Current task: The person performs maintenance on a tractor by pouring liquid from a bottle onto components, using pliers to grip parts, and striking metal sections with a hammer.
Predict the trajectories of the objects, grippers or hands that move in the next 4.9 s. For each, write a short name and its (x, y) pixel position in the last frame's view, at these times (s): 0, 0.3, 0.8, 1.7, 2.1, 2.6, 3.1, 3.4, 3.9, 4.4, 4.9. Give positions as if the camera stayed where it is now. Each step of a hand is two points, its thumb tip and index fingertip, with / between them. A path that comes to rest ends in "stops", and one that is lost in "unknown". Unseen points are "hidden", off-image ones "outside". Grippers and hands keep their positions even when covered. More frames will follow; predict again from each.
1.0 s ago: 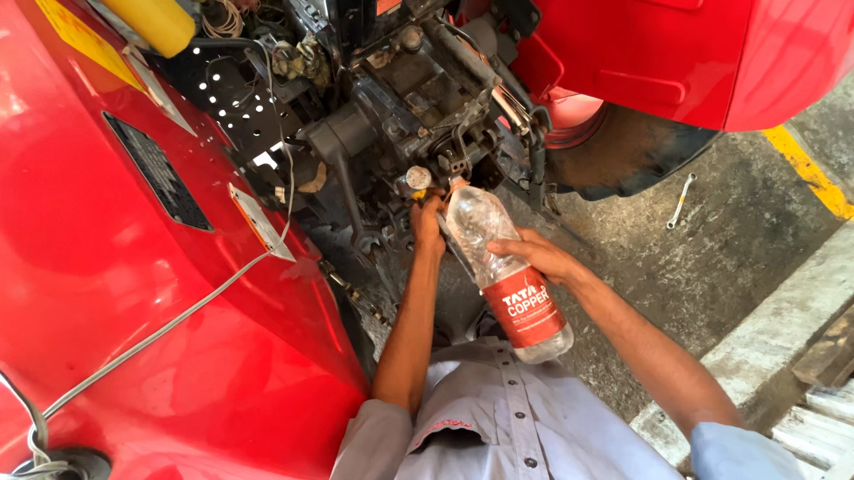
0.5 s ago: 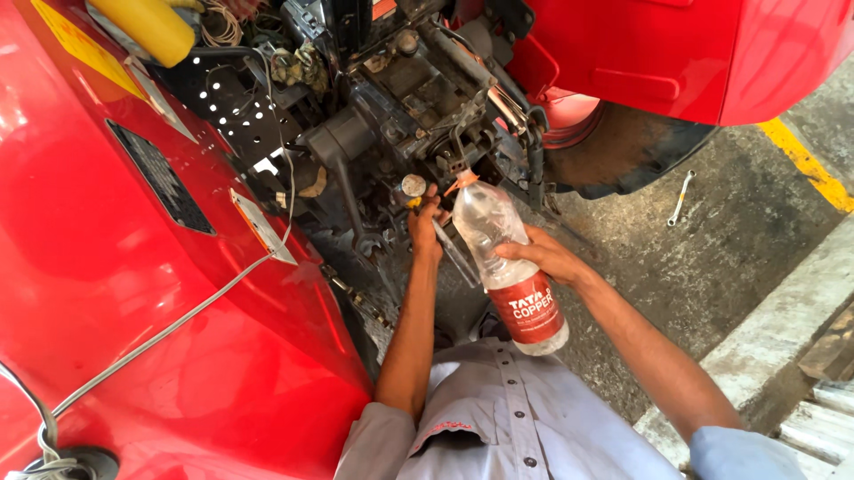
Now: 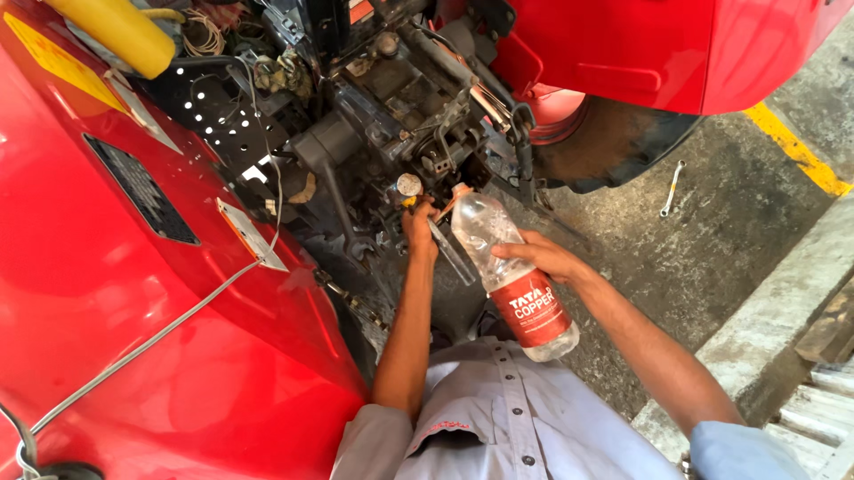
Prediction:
clear plastic bottle with red label: (512, 276) (501, 268) (505, 247) (576, 169) (597, 123) (601, 121) (580, 139) (586, 136) (569, 180) (508, 211) (565, 261)
hammer with metal handle and yellow collar: (428, 221) (427, 221) (431, 222) (485, 175) (501, 176) (506, 176) (508, 179) (509, 183) (494, 214) (453, 250) (480, 282)
left hand: (430, 206)/(427, 198) (430, 205)/(428, 192) (434, 207)/(434, 203) (487, 168)/(486, 164) (495, 165)/(493, 161) (501, 164)/(496, 161) (501, 167)/(497, 163) (501, 170)/(498, 168) (488, 200)/(482, 197) (455, 233)/(450, 218) (489, 267)/(493, 253)
right hand: (498, 250)/(488, 242) (484, 243)/(473, 235) (499, 239)/(491, 214) (556, 154)/(534, 154) (587, 116)/(557, 111) (578, 120)/(558, 124) (558, 139)/(537, 135) (577, 136)/(547, 125) (542, 166)/(529, 180) (504, 192)/(487, 191) (564, 268)/(568, 238)

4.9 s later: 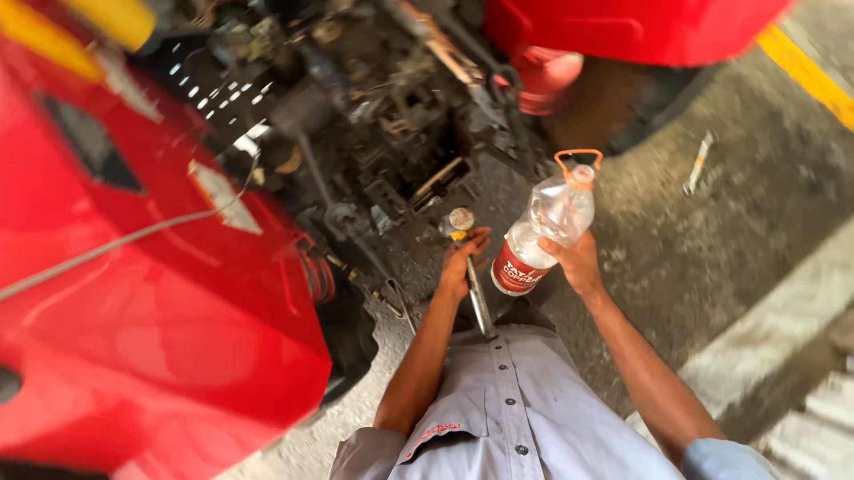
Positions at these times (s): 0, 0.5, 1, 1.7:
clear plastic bottle with red label: (544, 233) (692, 293) outside outside
hammer with metal handle and yellow collar: (468, 261) (574, 307) (690, 366) (775, 294)
left hand: (476, 245)/(481, 231) (587, 295)/(598, 284) (709, 361)/(721, 355) (796, 295)/(807, 297)
right hand: (542, 241)/(547, 210) (685, 319)/(709, 273) outside outside

